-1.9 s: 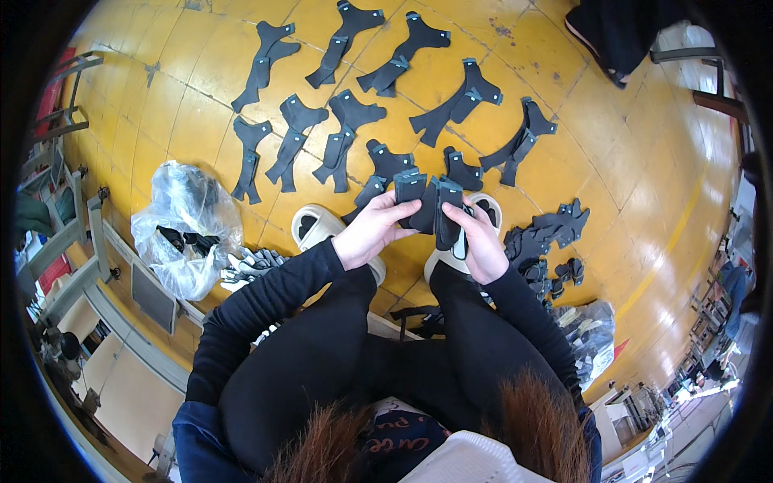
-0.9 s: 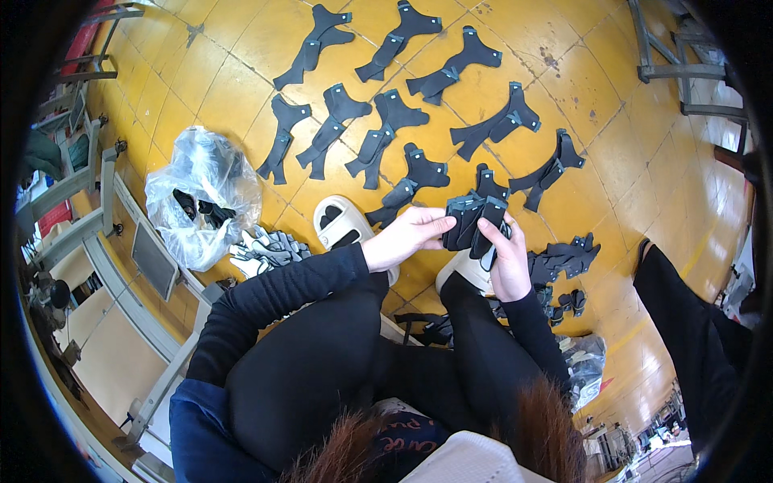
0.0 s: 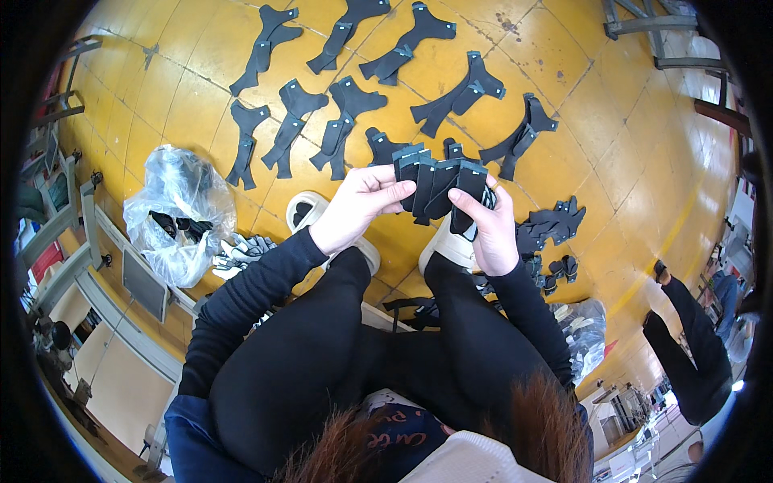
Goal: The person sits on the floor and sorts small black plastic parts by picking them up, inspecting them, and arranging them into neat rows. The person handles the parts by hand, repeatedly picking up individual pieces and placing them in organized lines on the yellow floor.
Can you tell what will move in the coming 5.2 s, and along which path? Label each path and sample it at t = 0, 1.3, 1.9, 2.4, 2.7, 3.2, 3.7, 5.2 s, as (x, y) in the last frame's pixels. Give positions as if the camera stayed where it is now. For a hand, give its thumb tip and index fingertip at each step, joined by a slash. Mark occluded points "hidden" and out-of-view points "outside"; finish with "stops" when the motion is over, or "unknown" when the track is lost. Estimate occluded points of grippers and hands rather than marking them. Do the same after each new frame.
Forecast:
stack of small black tabs: (440, 188) (437, 192) (466, 186) (470, 197) (471, 200) (468, 197) (454, 202) (423, 211)
small black tab: hidden (406, 174) (394, 156) (269, 59) stops
left hand: (407, 188)/(418, 182) (413, 190)/(421, 185) (396, 178)/(406, 147) (266, 75)/(264, 63) (266, 68)/(261, 57) (274, 87)/(276, 61) (450, 207)/(464, 189) (439, 237)/(439, 231)
right hand: (453, 194)/(458, 173) (443, 201)/(454, 177) (468, 192)/(476, 178) (479, 196)/(478, 189) (479, 200)/(478, 190) (475, 198)/(478, 190) (456, 202)/(460, 188) (431, 224)/(432, 184)

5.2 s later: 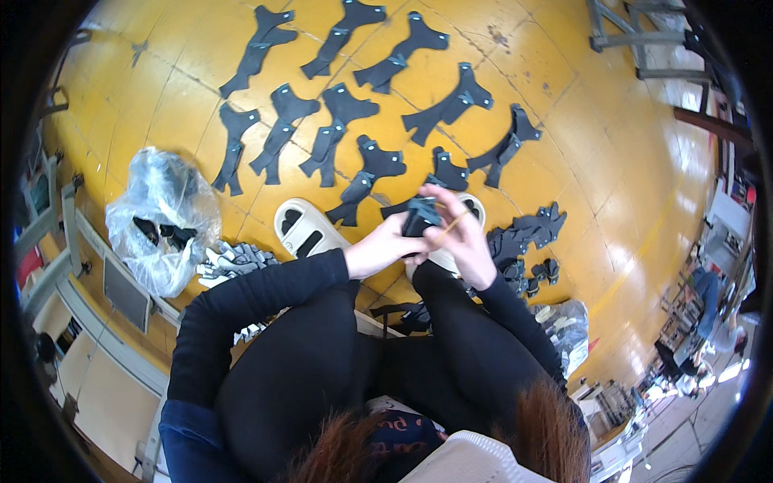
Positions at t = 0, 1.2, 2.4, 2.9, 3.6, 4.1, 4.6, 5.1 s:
stack of small black tabs: (420, 219) (444, 262) (468, 315) (470, 316) stops
left hand: (435, 243)/(434, 238) (396, 259)/(396, 255) (406, 384)/(415, 330) (407, 386)/(418, 335) (388, 406)/(406, 356) (383, 401)/(398, 351) (362, 429)/(396, 396) (380, 417)/(410, 383)
right hand: (428, 231)/(427, 192) (425, 267)/(420, 241) (458, 313)/(469, 302) (451, 311)/(467, 305) (489, 312)/(491, 308) (487, 309)/(487, 305) (469, 277)/(480, 265) (485, 316)/(492, 306)

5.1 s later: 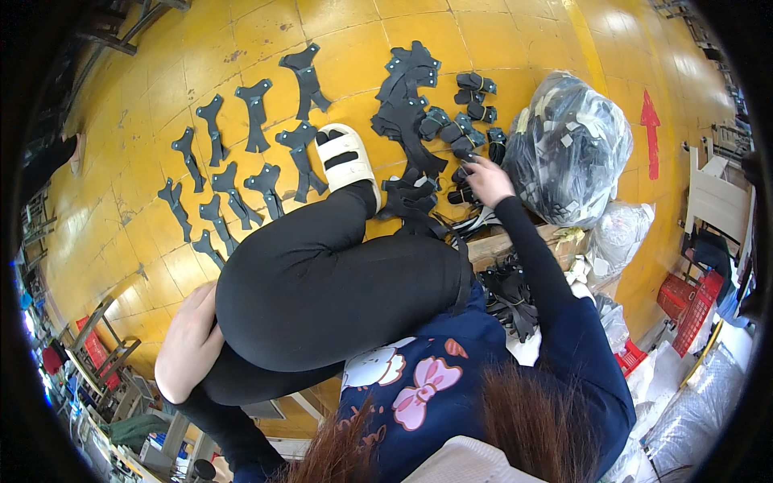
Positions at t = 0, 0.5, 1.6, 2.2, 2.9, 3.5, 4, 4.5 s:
bundle of black cut pieces: hidden (538, 269) (557, 279) (581, 316) stops
left hand: (223, 316)/(230, 283) (328, 247)/(329, 251) (327, 205)/(319, 223) stops
right hand: (471, 178)/(469, 165) (566, 279)/(567, 270) (549, 300)/(553, 289) (554, 314)/(579, 309) (565, 272)/(556, 271) (579, 263)/(563, 263) (553, 281)/(548, 283) (546, 276)/(551, 278)

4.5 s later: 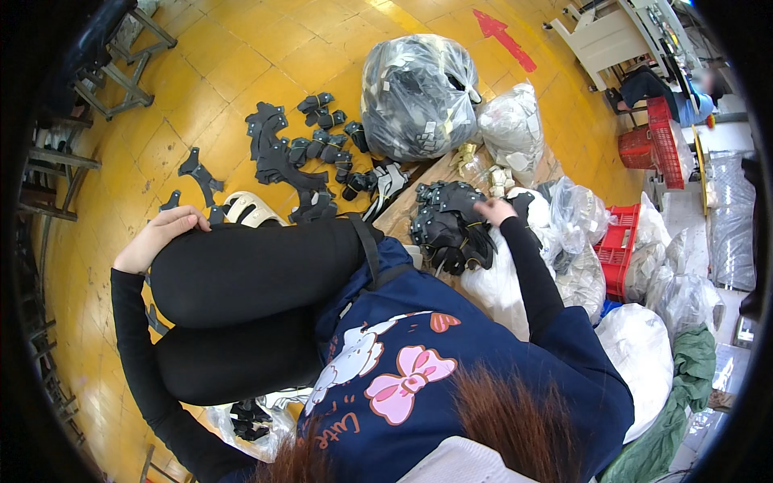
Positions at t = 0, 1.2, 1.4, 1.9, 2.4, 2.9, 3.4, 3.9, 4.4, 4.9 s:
stack of black Y-shaped pieces: (459, 205) (91, 214) (81, 216) (95, 197) (79, 286) (126, 293) (150, 260) (163, 261) (173, 261) (174, 266)
left hand: (196, 215)/(204, 232) (78, 210)/(95, 166) (82, 211)/(103, 174) (90, 198)/(105, 186) (55, 296)/(63, 274) (114, 296)/(115, 276) (154, 259)/(156, 247) (175, 252)/(174, 245) (182, 255)/(181, 248) (186, 257)/(181, 253)
right hand: (476, 207)/(488, 207) (119, 205)/(99, 203) (118, 207)/(101, 208) (140, 238)/(129, 242) (242, 190)/(238, 189) (324, 202)/(323, 197) (191, 203)/(186, 204) (170, 240)/(159, 236) (168, 218)/(162, 219) (182, 234)/(179, 229)

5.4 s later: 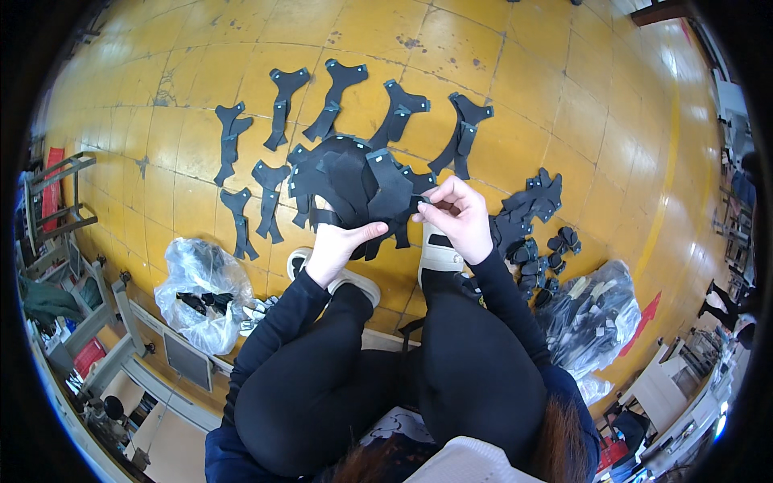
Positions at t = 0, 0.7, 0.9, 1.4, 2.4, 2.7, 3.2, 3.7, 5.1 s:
stack of black Y-shaped pieces: (341, 184) (321, 179) (342, 179) (346, 180) (299, 178) (239, 183) (268, 202) (369, 216) (330, 202)
black Y-shaped piece: (391, 193) (435, 171) (467, 149) (471, 126) (463, 125) stops
black Y-shaped piece: hidden hidden hidden hidden (464, 132) (478, 130) (454, 136) (428, 167) (354, 192)
left hand: (382, 221)/(370, 198) (353, 203)/(354, 185) (360, 206)/(367, 186) (373, 214)/(368, 190) (319, 195)/(318, 174) (257, 195)/(247, 176) (294, 233)/(285, 208) (377, 256)/(374, 226) (345, 239)/(341, 211)
right hand: (423, 210)/(433, 205) (466, 165)/(469, 158) (491, 142)/(492, 136) (486, 124)/(490, 112) (468, 146)/(470, 138) (489, 140)/(491, 132) (460, 148)/(459, 139) (431, 172)/(430, 164) (437, 180)/(432, 172)

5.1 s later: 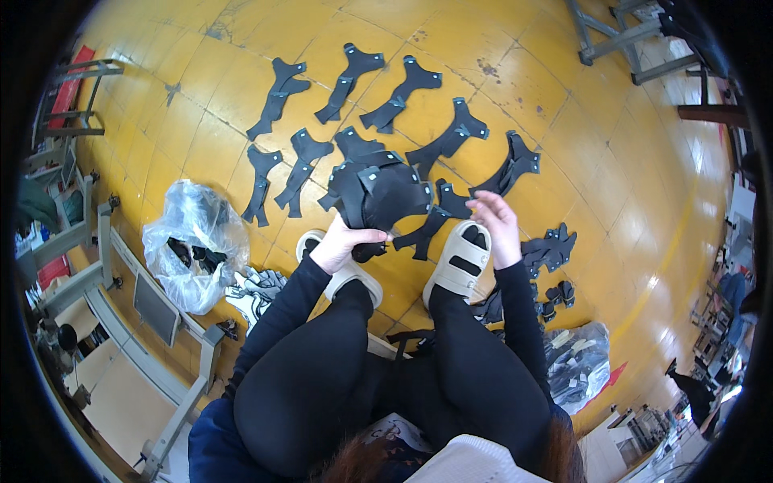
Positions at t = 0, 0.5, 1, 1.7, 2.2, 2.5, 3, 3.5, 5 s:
stack of black Y-shaped pieces: (377, 196) (382, 89) (372, 116) (395, 168) (397, 187) (399, 211) (406, 221) (406, 222) (240, 236)
black Y-shaped piece: (401, 193) (406, 79) (414, 84) stops
black Y-shaped piece: hidden hidden hidden (422, 173) (430, 200) (455, 204) (461, 203) (460, 206) (499, 227)
left hand: (381, 237)/(383, 208) (385, 119)/(389, 103) (382, 126)/(382, 124) (396, 211)/(405, 185) (409, 228)/(415, 202) (411, 247)/(411, 218) (425, 261)/(423, 225) (426, 261)/(424, 229) (220, 244)/(230, 211)
right hand: (478, 206)/(475, 197) (441, 248)/(441, 245) (441, 242)/(438, 239) (466, 192)/(468, 167) (456, 208)/(463, 200) (478, 211)/(481, 205) (474, 220)/(471, 208) (454, 227)/(458, 222) (493, 234)/(496, 231)

